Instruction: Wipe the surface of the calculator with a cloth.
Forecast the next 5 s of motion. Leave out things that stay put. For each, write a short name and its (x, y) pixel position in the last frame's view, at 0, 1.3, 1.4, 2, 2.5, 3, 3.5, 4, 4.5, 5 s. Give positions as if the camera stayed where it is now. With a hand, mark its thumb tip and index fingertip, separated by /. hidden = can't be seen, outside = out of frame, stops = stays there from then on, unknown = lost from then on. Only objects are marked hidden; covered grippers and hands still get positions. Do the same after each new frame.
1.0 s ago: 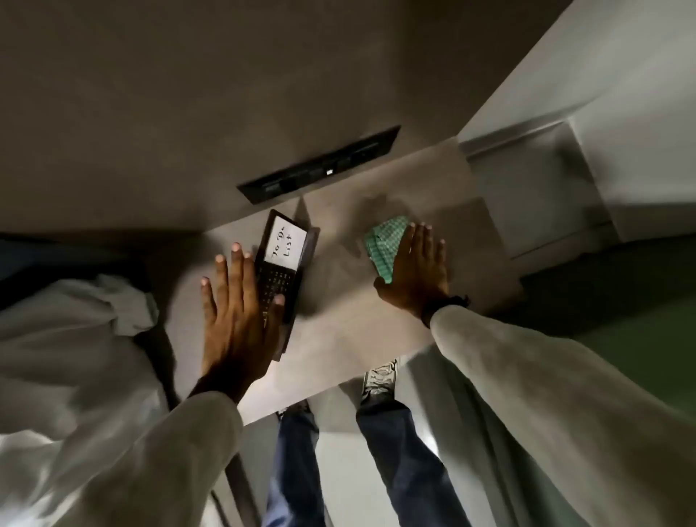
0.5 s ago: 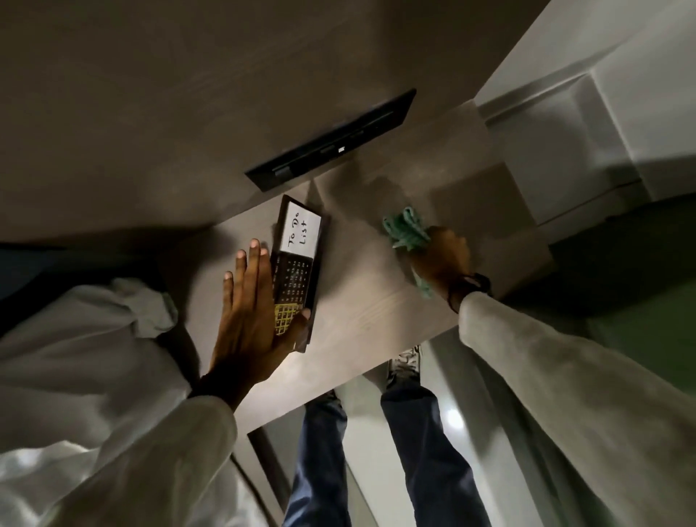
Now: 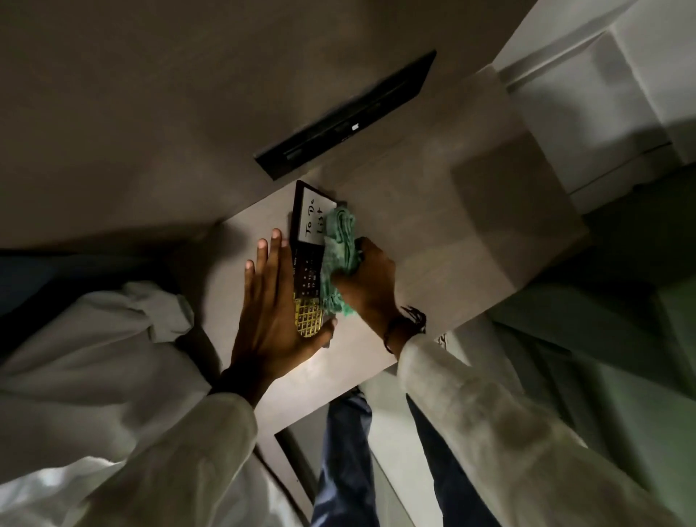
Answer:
green checkered cloth: (340, 259) (322, 255) (334, 254) (334, 262) (320, 263) (323, 258) (328, 255) (332, 255) (320, 258) (326, 259)
right hand: (337, 273)/(344, 255) (322, 268)/(319, 267) (332, 266)/(329, 265) (328, 272)/(328, 272) (319, 272)/(317, 265) (320, 267)/(319, 266) (324, 263)/(320, 266) (328, 262)/(324, 266) (317, 266)/(318, 259) (322, 267)/(321, 262)

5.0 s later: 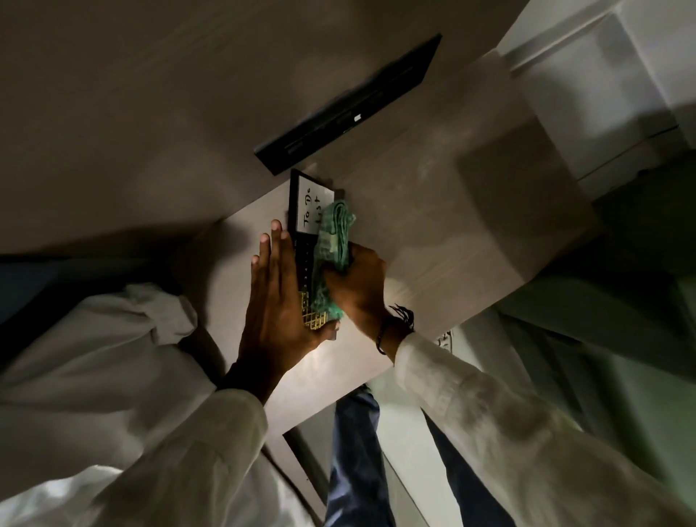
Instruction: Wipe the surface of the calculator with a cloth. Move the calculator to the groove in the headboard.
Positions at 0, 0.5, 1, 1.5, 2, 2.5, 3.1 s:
black desk calendar with To Do List panel (calculator): (308, 254) (308, 254) (308, 254) (309, 252) (299, 247) (278, 230) (272, 232)
green checkered cloth: (332, 256) (398, 228) (438, 211) (425, 225) stops
left hand: (343, 322)/(281, 239) (344, 314)/(285, 234) (340, 299)/(278, 242) (255, 319)/(277, 340) (197, 268)/(253, 270) (171, 237)/(217, 243) (157, 240)/(199, 243)
right hand: (328, 264)/(326, 259) (401, 231)/(396, 223) (401, 241)/(425, 195) (289, 155)/(308, 191) (357, 164)/(363, 202) (342, 148)/(349, 183) (351, 166)/(351, 184)

